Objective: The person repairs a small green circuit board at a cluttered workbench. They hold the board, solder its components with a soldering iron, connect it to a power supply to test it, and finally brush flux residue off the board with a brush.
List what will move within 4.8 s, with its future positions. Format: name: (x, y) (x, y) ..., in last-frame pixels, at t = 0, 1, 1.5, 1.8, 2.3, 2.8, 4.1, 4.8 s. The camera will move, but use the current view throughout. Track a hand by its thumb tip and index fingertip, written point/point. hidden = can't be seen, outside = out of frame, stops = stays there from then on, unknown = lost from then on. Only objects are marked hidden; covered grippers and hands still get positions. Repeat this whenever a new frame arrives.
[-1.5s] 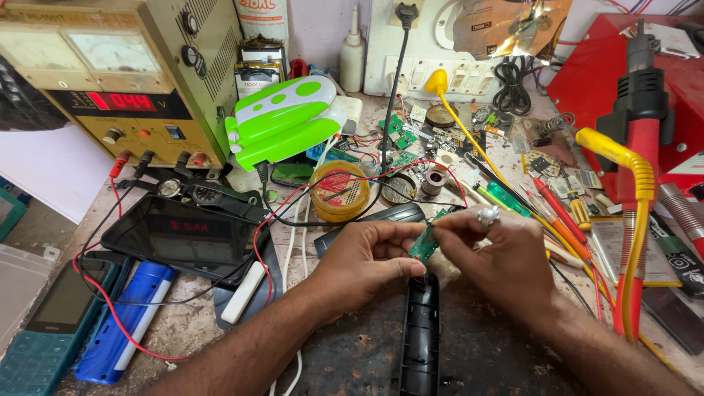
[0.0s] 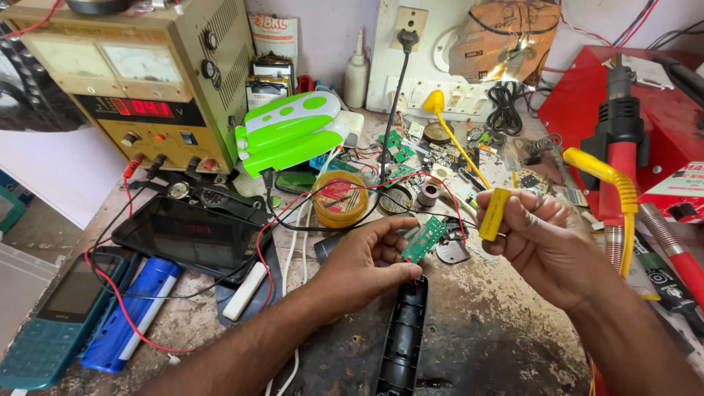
yellow cylindrical battery: (494, 215) (482, 248) hidden hidden hidden (481, 244) stops
grey cylindrical battery: hidden hidden hidden hidden hidden hidden (279, 268) (297, 263)
left hand: (415, 273)/(417, 226) (411, 267)/(417, 232) (407, 263)/(413, 226) (410, 276)/(414, 227) (404, 264)/(411, 225) (409, 264)/(418, 231) (411, 269)/(418, 255) (431, 277)/(435, 261)
right hand: (517, 201)/(489, 202) (478, 238)/(490, 231) (444, 242)/(443, 227) (449, 238)/(448, 222) (457, 237)/(448, 218) (474, 215)/(452, 203) (258, 227)/(252, 187) (304, 268)/(309, 256)

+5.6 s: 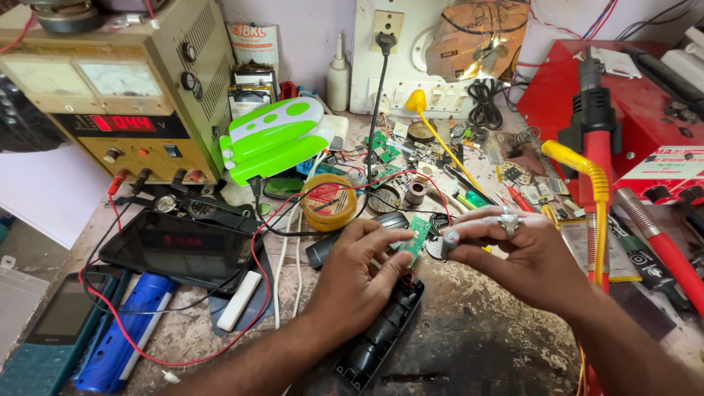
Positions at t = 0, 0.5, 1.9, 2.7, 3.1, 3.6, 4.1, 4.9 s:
small green circuit board: (415, 239) (417, 229) (412, 243) (410, 241) (408, 243) (408, 250) stops
grey cylindrical battery: (450, 242) (433, 249) (459, 260) (468, 272) stops
left hand: (407, 256)/(411, 237) (423, 258)/(420, 244) (392, 251)/(389, 221) (400, 273)/(387, 227) (400, 273)/(404, 238) (401, 281)/(409, 255) stops
right hand: (456, 258)/(452, 239) (433, 263)/(442, 248) (472, 256)/(454, 260) (461, 244)/(457, 230) (435, 233)/(431, 224) (425, 247)/(424, 230) (420, 247)/(417, 239) (423, 248)/(420, 240)

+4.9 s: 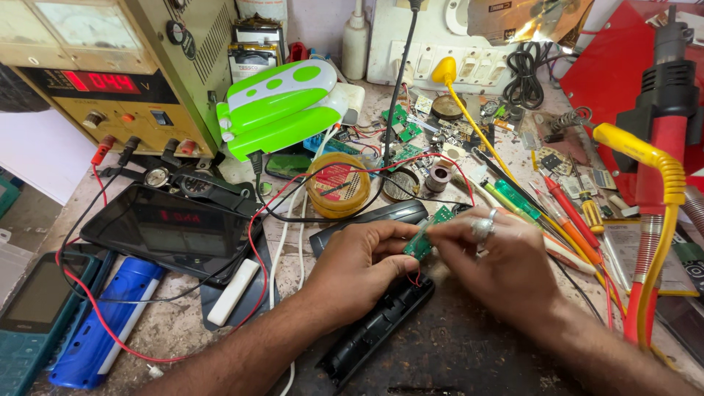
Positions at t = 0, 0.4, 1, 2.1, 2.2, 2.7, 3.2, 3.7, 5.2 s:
small green circuit board: (421, 242) (419, 242) (424, 235) hidden hidden (444, 227) (437, 226) (429, 233) (432, 233)
light green cylindrical battery: hidden hidden hidden (275, 230) (277, 233) (479, 208) (495, 240) hidden hidden
left hand: (411, 265)/(423, 238) (412, 263)/(425, 239) (411, 264)/(422, 236) (405, 260)/(407, 223) (410, 268)/(420, 230) (429, 256)/(432, 219) (422, 253)/(423, 221) (414, 260)/(422, 232) (411, 258)/(419, 229)
right hand: (439, 236)/(436, 228) (436, 240)/(433, 230) (439, 235)/(435, 226) (279, 262)/(289, 237) (277, 255)/(287, 237) (521, 218)/(519, 208) (539, 216)/(531, 195) (457, 233)/(456, 217) (432, 251)/(431, 237)

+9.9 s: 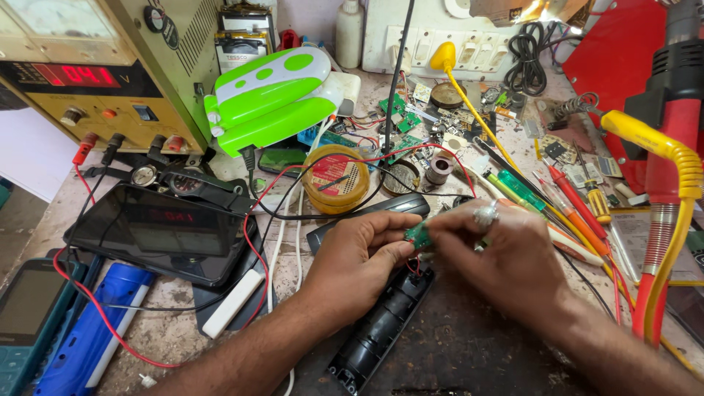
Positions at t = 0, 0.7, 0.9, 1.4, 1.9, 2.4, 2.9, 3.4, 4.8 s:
left hand: (407, 247)/(420, 223) (409, 247)/(419, 224) (410, 247)/(420, 224) (409, 248)/(417, 224) (408, 247)/(417, 223) (406, 247)/(415, 222) (408, 245)/(417, 222) (408, 245)/(417, 215) (414, 218)/(415, 226)
right hand: (436, 236)/(434, 225) (439, 232)/(439, 221) (434, 239)/(433, 227) (435, 244)/(433, 233) (431, 241)/(429, 230) (426, 251)/(422, 239) (430, 245)/(430, 233) (459, 209)/(453, 205) (452, 222)/(447, 218)

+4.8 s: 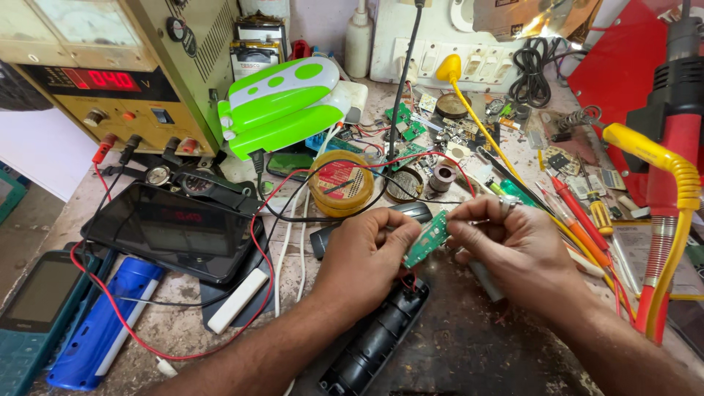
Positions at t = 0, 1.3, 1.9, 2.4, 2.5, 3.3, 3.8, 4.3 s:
small green circuit board: (427, 240) (442, 234) stops
left hand: (417, 225)/(418, 233) (420, 263)/(428, 228) (418, 258)/(428, 229) (417, 258)/(426, 229) (419, 256)/(426, 229) (415, 255)/(423, 229) (415, 256)/(423, 229) (413, 249)/(418, 212)
right hand: (455, 230)/(451, 226) (471, 220)/(469, 210) (438, 256)/(439, 245) (435, 259)/(436, 245) (440, 250)/(440, 238) (434, 257)/(435, 244) (441, 255)/(441, 244) (467, 242)/(466, 240)

